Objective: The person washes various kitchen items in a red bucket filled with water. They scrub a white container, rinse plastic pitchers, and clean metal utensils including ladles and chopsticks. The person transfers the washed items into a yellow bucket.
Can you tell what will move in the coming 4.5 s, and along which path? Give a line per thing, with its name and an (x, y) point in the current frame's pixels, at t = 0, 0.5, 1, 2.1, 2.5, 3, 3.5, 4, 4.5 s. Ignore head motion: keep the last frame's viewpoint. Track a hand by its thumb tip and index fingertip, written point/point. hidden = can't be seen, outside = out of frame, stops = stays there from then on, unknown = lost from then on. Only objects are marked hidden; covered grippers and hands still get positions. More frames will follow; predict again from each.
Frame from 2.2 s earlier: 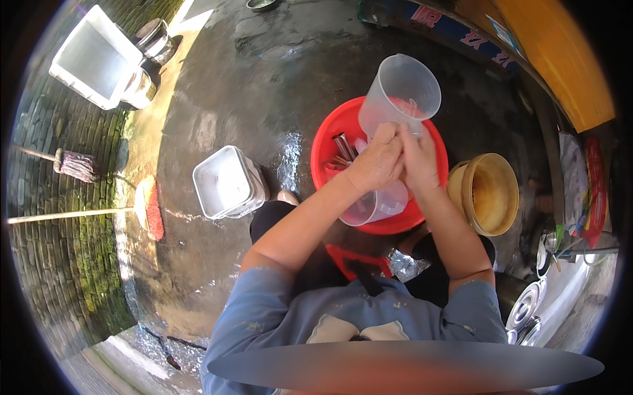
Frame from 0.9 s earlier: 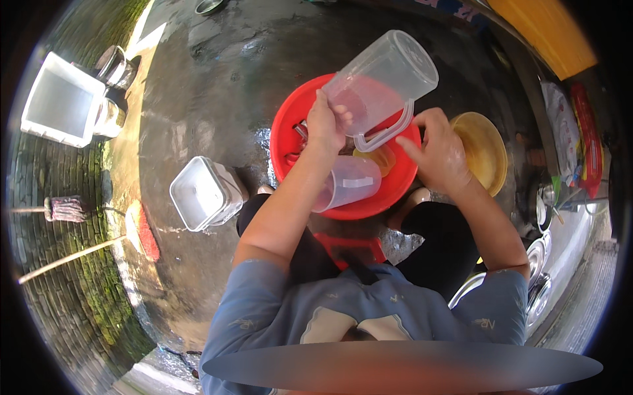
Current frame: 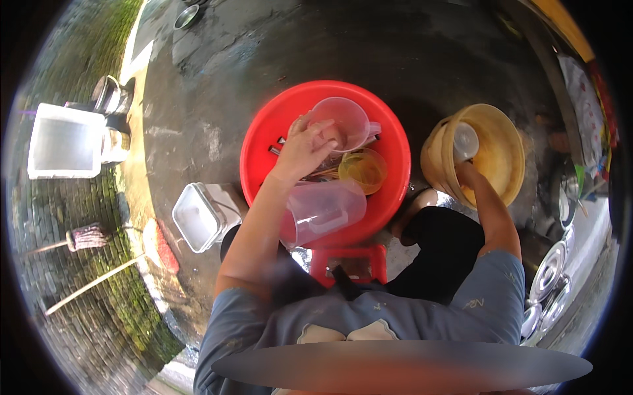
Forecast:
clear plastic pitcher: (463, 142) (462, 156) stops
large clear measuring jug: (339, 125) (339, 125) (306, 138) (306, 117) (265, 130) (308, 111) (270, 112) (290, 96) (333, 146)
frosted plastic pitcher: (322, 211) (322, 211) (322, 211) (322, 211) (322, 211) (322, 211) (322, 211) (322, 211) (314, 189)
left hand: (330, 143)/(328, 122) (299, 134)/(287, 120) (286, 138)/(271, 128) (294, 156)/(291, 165) (288, 135)/(309, 131) (324, 168)/(309, 165) (287, 153)/(281, 155) (294, 137)/(317, 150) (306, 168)/(303, 154)
right hand: (455, 168)/(455, 175) (426, 123)/(421, 108) (330, 142)/(336, 119) (341, 108)/(339, 95) (296, 175)/(288, 153) (306, 118)/(302, 106) (292, 135)/(284, 126) (313, 149)/(314, 130) (369, 121)/(375, 117)

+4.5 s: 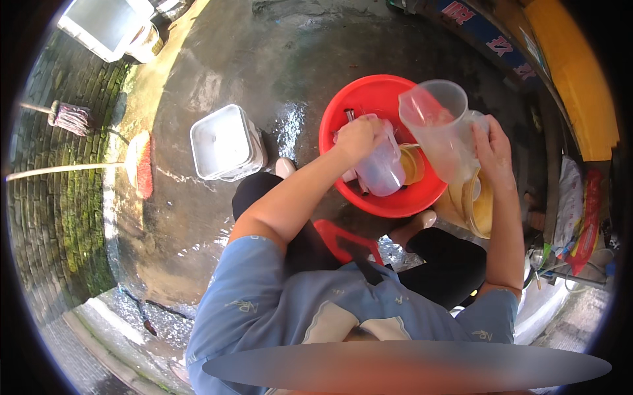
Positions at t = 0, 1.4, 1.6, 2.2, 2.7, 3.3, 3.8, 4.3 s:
large clear measuring jug: (441, 128) (458, 154) (454, 170) (405, 85) (329, 48) (308, 48) (307, 49) (304, 51)
frosted plastic pitcher: (376, 160) (387, 118) (383, 117) (388, 164) (384, 147) (404, 117) (428, 139) (392, 127)
left hand: (382, 139)/(380, 128) (373, 84)/(370, 77) (385, 104)/(386, 93) (387, 82)/(402, 95) (318, 47)/(329, 71) (304, 52)/(315, 74) stops
right hand: (472, 125)/(472, 126) (439, 182)/(442, 173) (447, 183)/(452, 175) (385, 132)/(394, 107) (392, 158)/(397, 156) (420, 110)/(419, 99) (441, 109)/(442, 106) (383, 122)/(383, 119)

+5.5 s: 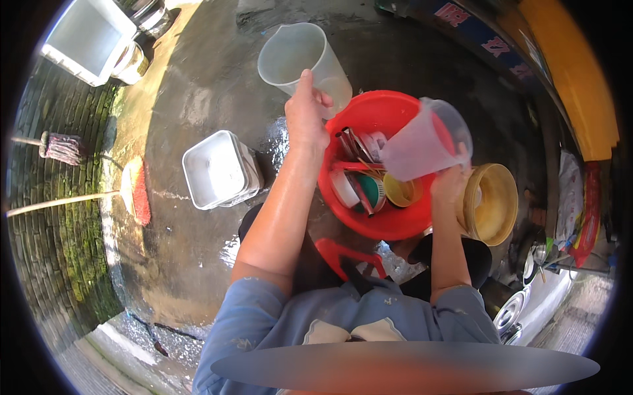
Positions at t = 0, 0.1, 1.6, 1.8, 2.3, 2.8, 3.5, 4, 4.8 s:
large clear measuring jug: (305, 69) (309, 68) (423, 101) (437, 110) (455, 118) (497, 151) (502, 195) stops
frosted plastic pitcher: (427, 140) (422, 148) (510, 190) (491, 193) (494, 195) (510, 200) hidden hidden hidden
left hand: (303, 73)/(319, 96) (309, 72)/(324, 95) (391, 93)/(383, 120) (398, 103)/(388, 125) (412, 116)/(421, 125) (446, 175)/(444, 176) (354, 93)/(349, 90) (352, 159)/(326, 142) (367, 147)/(367, 151)
right hand: (455, 146)/(459, 137) (449, 154)/(452, 145) (494, 208)/(493, 204) (468, 206)/(469, 204) (472, 201)/(470, 198) (497, 176)/(486, 179) (501, 205)/(501, 215) (408, 160)/(409, 153) (376, 152)/(371, 143)

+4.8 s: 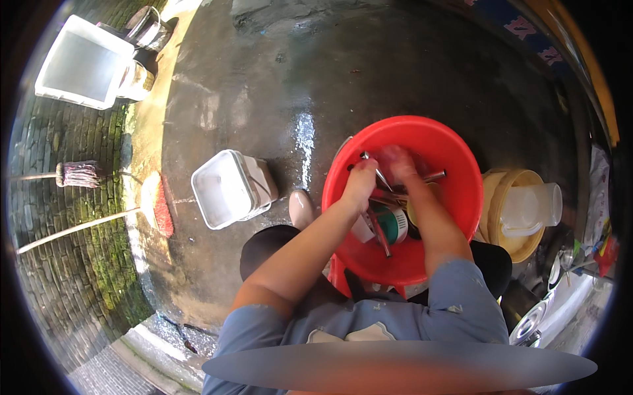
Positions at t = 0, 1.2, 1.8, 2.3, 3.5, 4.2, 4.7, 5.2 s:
white round pitcher lid: (394, 160) (510, 223) hidden hidden hidden hidden hidden hidden
white round pitcher lid: (403, 183) (403, 183) (403, 183) (398, 160) (529, 257) hidden hidden hidden
clear plastic lid: hidden hidden hidden hidden (395, 168) (395, 168) (380, 166) (418, 191)
left hand: (374, 160)/(376, 161) (348, 137)/(344, 128) (343, 158)/(325, 151) (344, 168)/(331, 165) (339, 158)/(325, 151) (344, 163)/(329, 157) (344, 164)/(334, 162) (345, 158)/(331, 153)
right hand: (390, 157)/(384, 147) (512, 231)/(532, 230) (450, 195)/(456, 179) (388, 157)/(390, 152) (532, 249)/(537, 256) (392, 169)/(382, 158) (388, 171)/(389, 155) (419, 197)/(428, 181)

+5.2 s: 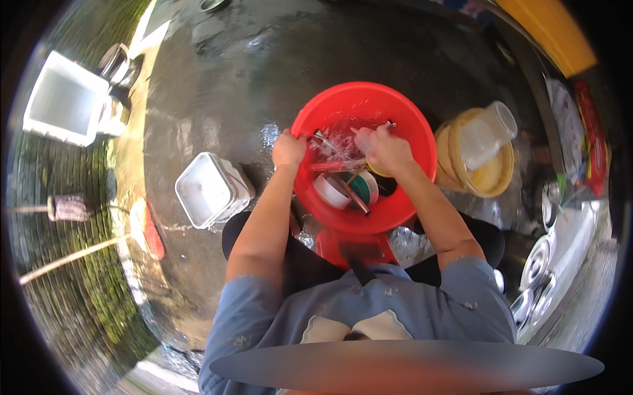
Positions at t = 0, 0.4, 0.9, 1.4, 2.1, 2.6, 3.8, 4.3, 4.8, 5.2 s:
clear plastic lid: (367, 141) (496, 171) hidden hidden hidden hidden hidden hidden hidden hidden
yellow translucent lid: (379, 166) (379, 166) (384, 156) (379, 151) (371, 133) (345, 126) (481, 155) (500, 175) (479, 172) (479, 172)
left hand: (301, 135)/(290, 135) (300, 136)/(287, 134) (302, 137)/(290, 135) (305, 136)/(295, 135) (305, 139)/(297, 139) (311, 140)/(304, 118) (328, 147)/(316, 121) (308, 139)/(291, 114) (305, 141)/(289, 120) (308, 141)/(291, 120)
right hand: (371, 148)/(377, 134) (488, 176)/(494, 186) (408, 144)/(407, 148) (382, 162)/(380, 162) (375, 136)/(376, 126) (362, 135)/(366, 122) (485, 160)/(500, 163) (512, 182)/(509, 181) (378, 172)/(377, 161) (337, 181)/(335, 168)

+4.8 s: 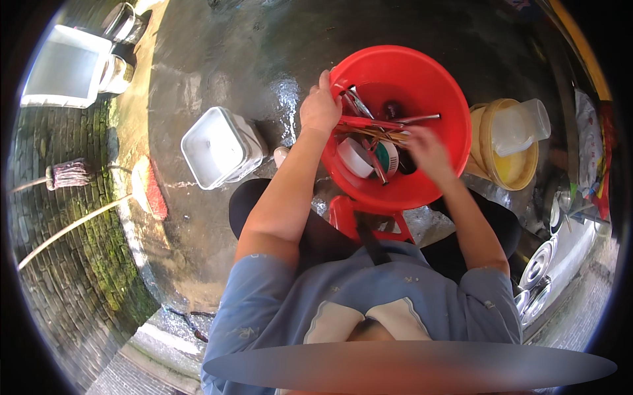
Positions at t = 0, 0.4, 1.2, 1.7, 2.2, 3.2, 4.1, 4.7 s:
white slotted lid: (355, 157) (364, 154) (389, 109) (411, 78) (402, 125) hidden hidden hidden
white slotted lid: (390, 157) (390, 157) (390, 157) (390, 157) (390, 157) (381, 158) (396, 135) (392, 110)
right hand: (412, 145)/(411, 133) (368, 147)/(365, 132) (389, 105)/(390, 106) (422, 99)/(433, 79) (413, 129)/(428, 116) (367, 139)/(377, 134) (393, 126)/(400, 120) (379, 118)/(382, 106)

